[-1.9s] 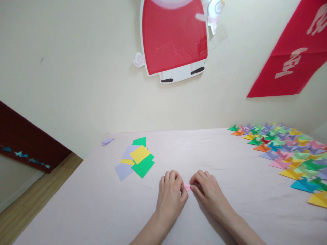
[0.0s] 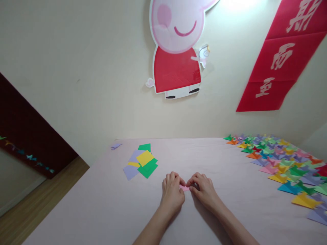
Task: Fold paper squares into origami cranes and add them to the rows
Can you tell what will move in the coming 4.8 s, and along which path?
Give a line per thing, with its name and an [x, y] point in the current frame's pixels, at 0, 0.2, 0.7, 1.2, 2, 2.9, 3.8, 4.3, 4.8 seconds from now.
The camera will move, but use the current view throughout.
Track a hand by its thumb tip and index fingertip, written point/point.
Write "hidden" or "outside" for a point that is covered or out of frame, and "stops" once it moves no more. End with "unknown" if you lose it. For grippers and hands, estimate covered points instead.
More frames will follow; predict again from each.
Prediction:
pink origami paper: [184, 188] [185, 188] [183, 188] [183, 182] [183, 171] [183, 171] [184, 170] [184, 174] [184, 176]
left hand: [177, 192]/[183, 186] [177, 192]/[183, 185] [178, 191]/[186, 185] [179, 183]/[182, 183] [181, 167]/[180, 172] [182, 168]/[181, 172] [179, 171]/[182, 171] [181, 174]/[184, 176] [181, 172]/[182, 174]
right hand: [193, 187]/[187, 187] [195, 188]/[188, 187] [191, 188]/[187, 189] [186, 179]/[185, 185] [184, 172]/[186, 179] [184, 173]/[184, 176] [186, 171]/[187, 174] [187, 173]/[186, 175] [187, 172]/[189, 178]

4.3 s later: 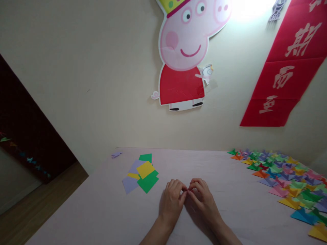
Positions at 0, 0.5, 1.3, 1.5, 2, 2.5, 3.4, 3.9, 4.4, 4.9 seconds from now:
left hand: [184, 191]/[187, 193] [184, 189]/[184, 191] [182, 199]/[188, 199] [187, 198]/[188, 200] [188, 193]/[191, 195] [187, 189]/[188, 193] [190, 191]/[190, 192] [186, 186]/[188, 190] [185, 187]/[188, 191] [186, 183]/[189, 187]
right hand: [190, 190]/[189, 193] [190, 189]/[192, 196] [196, 198]/[193, 203] [197, 197]/[195, 201] [198, 197]/[193, 193] [195, 190]/[193, 193] [194, 191]/[192, 194] [194, 191]/[191, 192] stops

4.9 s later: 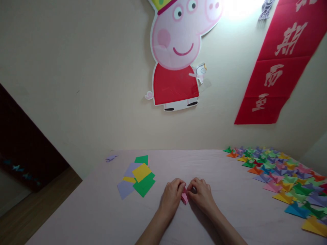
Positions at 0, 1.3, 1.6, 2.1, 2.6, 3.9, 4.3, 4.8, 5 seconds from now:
pink origami paper: [184, 195] [186, 186] [187, 188] [187, 190] [188, 189] [185, 192] stops
left hand: [183, 184]/[186, 188] [188, 188]/[186, 180] [190, 189]/[189, 184] [188, 185]/[187, 182] [187, 184]/[186, 185] [185, 210]/[190, 194] [185, 209]/[191, 198] [186, 211]/[192, 197] [190, 211]/[196, 198]
right hand: [189, 190]/[188, 192] [189, 185]/[188, 185] [190, 186]/[186, 189] [189, 185]/[187, 185] [191, 182]/[189, 182] [191, 188]/[192, 181] [197, 188]/[191, 177] [191, 187]/[189, 177] [194, 187]/[189, 177]

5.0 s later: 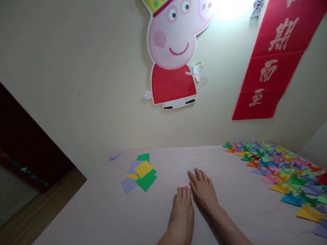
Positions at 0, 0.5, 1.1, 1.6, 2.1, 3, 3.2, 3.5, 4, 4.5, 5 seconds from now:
pink origami paper: [185, 187] [182, 190] [180, 189] [188, 192] [182, 193] [183, 191] stops
left hand: [191, 203]/[196, 191] [173, 201]/[180, 189] [177, 192]/[180, 191] [181, 188]/[185, 184] [176, 190]/[183, 191] [178, 190]/[183, 192] [181, 190]/[184, 191] [183, 189]/[187, 189] [184, 189]/[185, 191] [182, 186]/[184, 189] [181, 187]/[184, 189]
right hand: [194, 182]/[189, 172] [191, 186]/[182, 180] [184, 186]/[180, 190] [188, 179]/[185, 179] [187, 191]/[184, 193] [189, 191]/[187, 195] [192, 189]/[188, 193] [190, 186]/[187, 191] stops

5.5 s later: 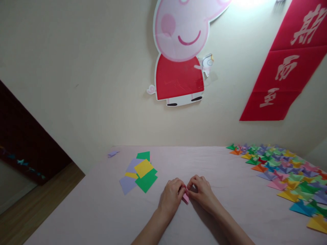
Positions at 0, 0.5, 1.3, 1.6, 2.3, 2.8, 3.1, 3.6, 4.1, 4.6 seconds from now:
pink origami paper: [185, 196] [185, 193] [186, 194] [186, 186] [185, 186] [183, 187] [183, 186] [185, 186] [188, 186] [190, 187]
left hand: [182, 187]/[185, 192] [183, 185]/[186, 190] [184, 183]/[186, 190] [182, 178]/[182, 176] [185, 189]/[187, 177] [181, 189]/[183, 182] [180, 190]/[184, 185] [182, 203]/[186, 189] [184, 203]/[189, 189] [186, 204]/[191, 189]
right hand: [188, 189]/[188, 191] [188, 189]/[187, 190] [188, 188]/[188, 192] [190, 182]/[190, 186] [189, 185]/[187, 186] [188, 185]/[185, 188] [187, 185]/[186, 190] [188, 185]/[185, 188] [191, 183]/[187, 185] [194, 179]/[190, 180]

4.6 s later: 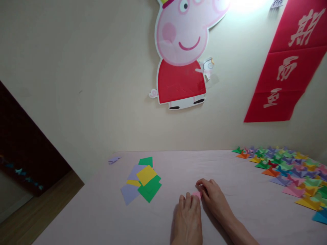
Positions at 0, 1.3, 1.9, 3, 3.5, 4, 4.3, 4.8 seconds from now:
pink origami paper: [197, 195] [195, 196] [195, 193] [200, 194] [199, 194] [196, 189] stops
left hand: [194, 215]/[198, 197] [190, 215]/[193, 201] [189, 213]/[192, 196] [203, 197]/[201, 193] [197, 189]/[198, 193] [192, 185]/[194, 189] stops
right hand: [200, 186]/[196, 187] [201, 188]/[194, 178] [199, 185]/[195, 176] [207, 190]/[203, 195] [202, 192]/[201, 192] [200, 184]/[200, 190] [201, 185]/[199, 181] [201, 184]/[202, 189]

